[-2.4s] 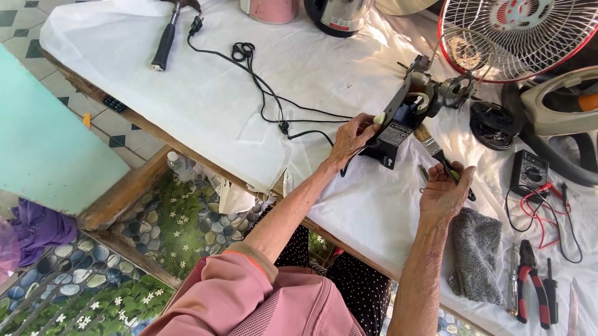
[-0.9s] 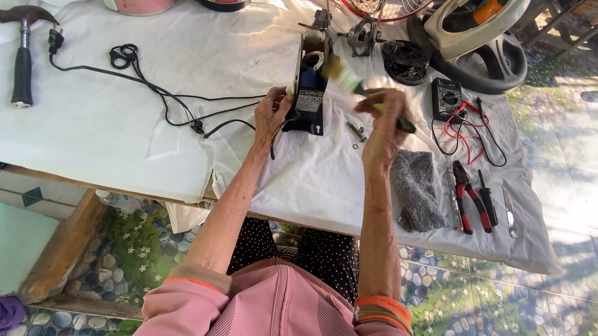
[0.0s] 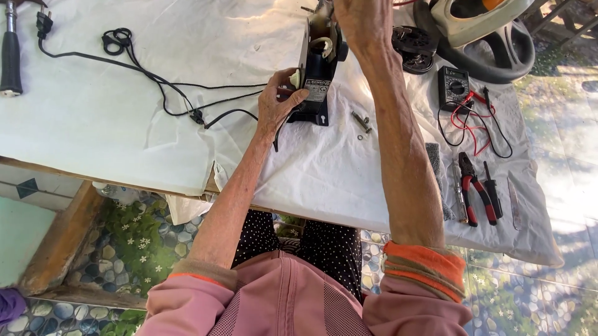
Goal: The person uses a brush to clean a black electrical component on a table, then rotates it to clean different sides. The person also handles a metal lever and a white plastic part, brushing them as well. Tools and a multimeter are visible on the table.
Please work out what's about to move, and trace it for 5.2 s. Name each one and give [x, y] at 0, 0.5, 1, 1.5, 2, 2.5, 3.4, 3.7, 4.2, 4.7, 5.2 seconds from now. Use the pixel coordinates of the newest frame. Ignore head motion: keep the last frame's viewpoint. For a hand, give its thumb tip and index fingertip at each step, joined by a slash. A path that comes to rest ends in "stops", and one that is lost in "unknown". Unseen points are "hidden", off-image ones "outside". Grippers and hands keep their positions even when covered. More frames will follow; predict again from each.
paintbrush with black and green handle: hidden hidden hidden [171, 184] [350, 91] [341, 101] [342, 110] stops
left hand: [308, 88]/[295, 68] [308, 89]/[295, 70] [309, 90]/[296, 71] [303, 92]/[295, 73] [303, 90]/[295, 73] [306, 89]/[294, 71] [306, 91]/[294, 71] [305, 91]/[293, 71] [305, 93]/[292, 73] [303, 94]/[292, 72] [293, 89]/[290, 70]

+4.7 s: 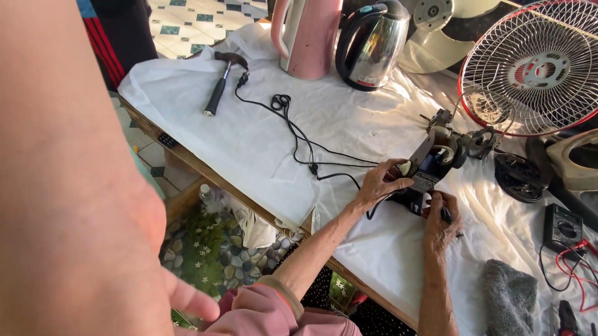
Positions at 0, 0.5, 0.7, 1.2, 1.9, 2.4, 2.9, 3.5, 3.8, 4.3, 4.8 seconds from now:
paintbrush with black and green handle: [442, 210] [440, 209] [441, 208] [452, 199] [492, 205] [499, 208] [462, 198] [457, 201] [465, 201] [474, 205] [477, 208]
left hand: [413, 181]/[406, 161] [409, 175]/[407, 159] [410, 181]/[407, 161] [415, 185]/[406, 159] [416, 182]/[406, 160] [414, 178]/[408, 160] [414, 179]/[408, 161] [414, 179]/[408, 160] [407, 171]/[406, 160] [399, 163]/[404, 159] [405, 167]/[407, 162]
right hand: [438, 192]/[432, 192] [440, 191]/[434, 192] [439, 192]/[433, 192] [458, 194]/[449, 194] [514, 212]/[493, 207] [515, 219]/[492, 208] [463, 194]/[449, 195] [457, 194]/[446, 197] [469, 197]/[453, 197] [490, 206]/[467, 202] [499, 210]/[472, 206]

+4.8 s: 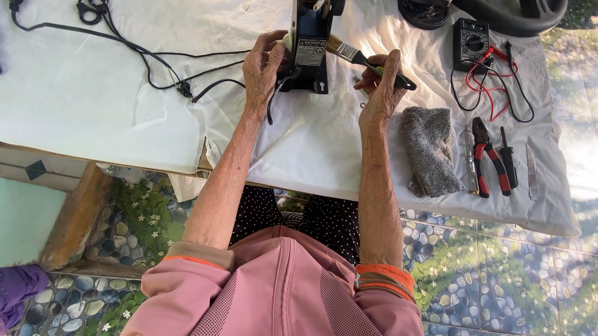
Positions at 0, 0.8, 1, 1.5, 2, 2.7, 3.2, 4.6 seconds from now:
paintbrush with black and green handle: [369, 63] [285, 45] [304, 67] [327, 95] [295, 103] [329, 83] [358, 89] [358, 89]
right hand: [396, 56]/[371, 62] [321, 51]/[320, 46] [355, 63]/[340, 67] [344, 95]/[340, 97] [313, 113]/[312, 107] [351, 100]/[338, 85] [326, 49]/[331, 37] [314, 70]/[324, 51]

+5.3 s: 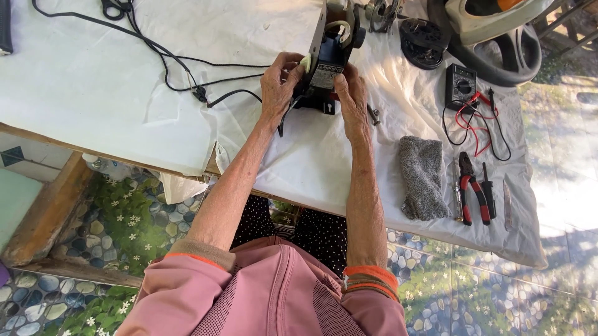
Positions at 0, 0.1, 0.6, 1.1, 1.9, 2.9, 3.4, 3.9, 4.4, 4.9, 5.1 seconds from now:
left hand: [304, 64]/[303, 60] [305, 64]/[303, 61] [307, 64]/[304, 60] [308, 64]/[305, 62] [309, 65]/[306, 61] [311, 67]/[305, 61] [318, 74]/[308, 55] [316, 74]/[308, 55] [319, 77]/[309, 55] [298, 61]/[304, 55] [280, 56]/[288, 47]
right hand: [341, 77]/[336, 60] [341, 76]/[336, 60] [342, 74]/[337, 61] [340, 77]/[336, 65] [339, 77]/[336, 64] [363, 72]/[349, 65] [357, 71]/[343, 68] [343, 78]/[338, 65] [330, 83]/[338, 65] [336, 78]/[335, 63] [313, 82]/[345, 57]

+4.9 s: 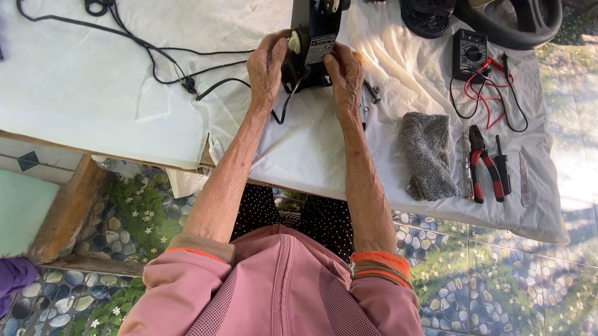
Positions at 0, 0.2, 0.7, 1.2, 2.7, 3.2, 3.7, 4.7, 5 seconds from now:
paintbrush with black and green handle: [363, 92] [363, 92] [363, 92] [363, 92] [359, 92] [372, 73] outside outside [274, 7]
left hand: [283, 41]/[291, 34] [263, 38]/[273, 27] [253, 40]/[261, 29] [269, 38]/[277, 31] [299, 51]/[289, 27] [308, 59]/[292, 37] [308, 58]/[287, 29] stops
right hand: [326, 56]/[326, 41] [301, 63]/[335, 33] [303, 53]/[338, 23] [308, 54]/[318, 18] [367, 121]/[375, 92] [384, 76]/[389, 69] outside outside outside

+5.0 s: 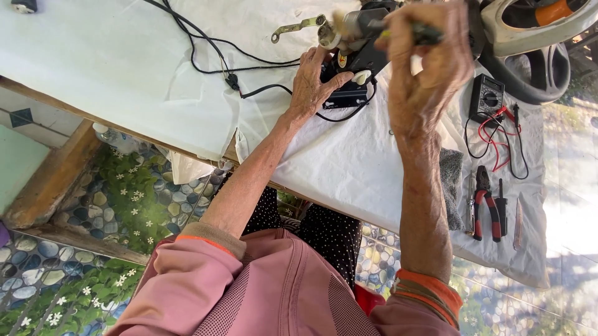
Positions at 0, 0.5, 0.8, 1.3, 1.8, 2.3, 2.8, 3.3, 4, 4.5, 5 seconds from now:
paintbrush with black and green handle: [385, 31] [373, 57] [382, 84] [347, 105] [360, 107] [357, 101] [368, 111] [421, 94] [426, 106] [418, 105] [433, 112]
left hand: [351, 73]/[335, 43] [351, 71]/[337, 45] [350, 73]/[335, 45] [350, 78]/[334, 50] [349, 76]/[336, 52] [347, 76]/[336, 53] [348, 72]/[338, 52] [342, 63]/[337, 53] [344, 62]/[339, 52] [343, 61]/[338, 54] [337, 57]/[331, 50]
right hand: [402, 18]/[398, 22] [398, 57]/[389, 59] [401, 85]/[395, 88] [339, 129]/[338, 127] [361, 125]/[363, 122] [349, 115]/[356, 110] [363, 131]/[366, 127] [411, 108]/[410, 103] [413, 113]/[417, 107] [408, 119]/[408, 112] [492, 196]/[469, 158]

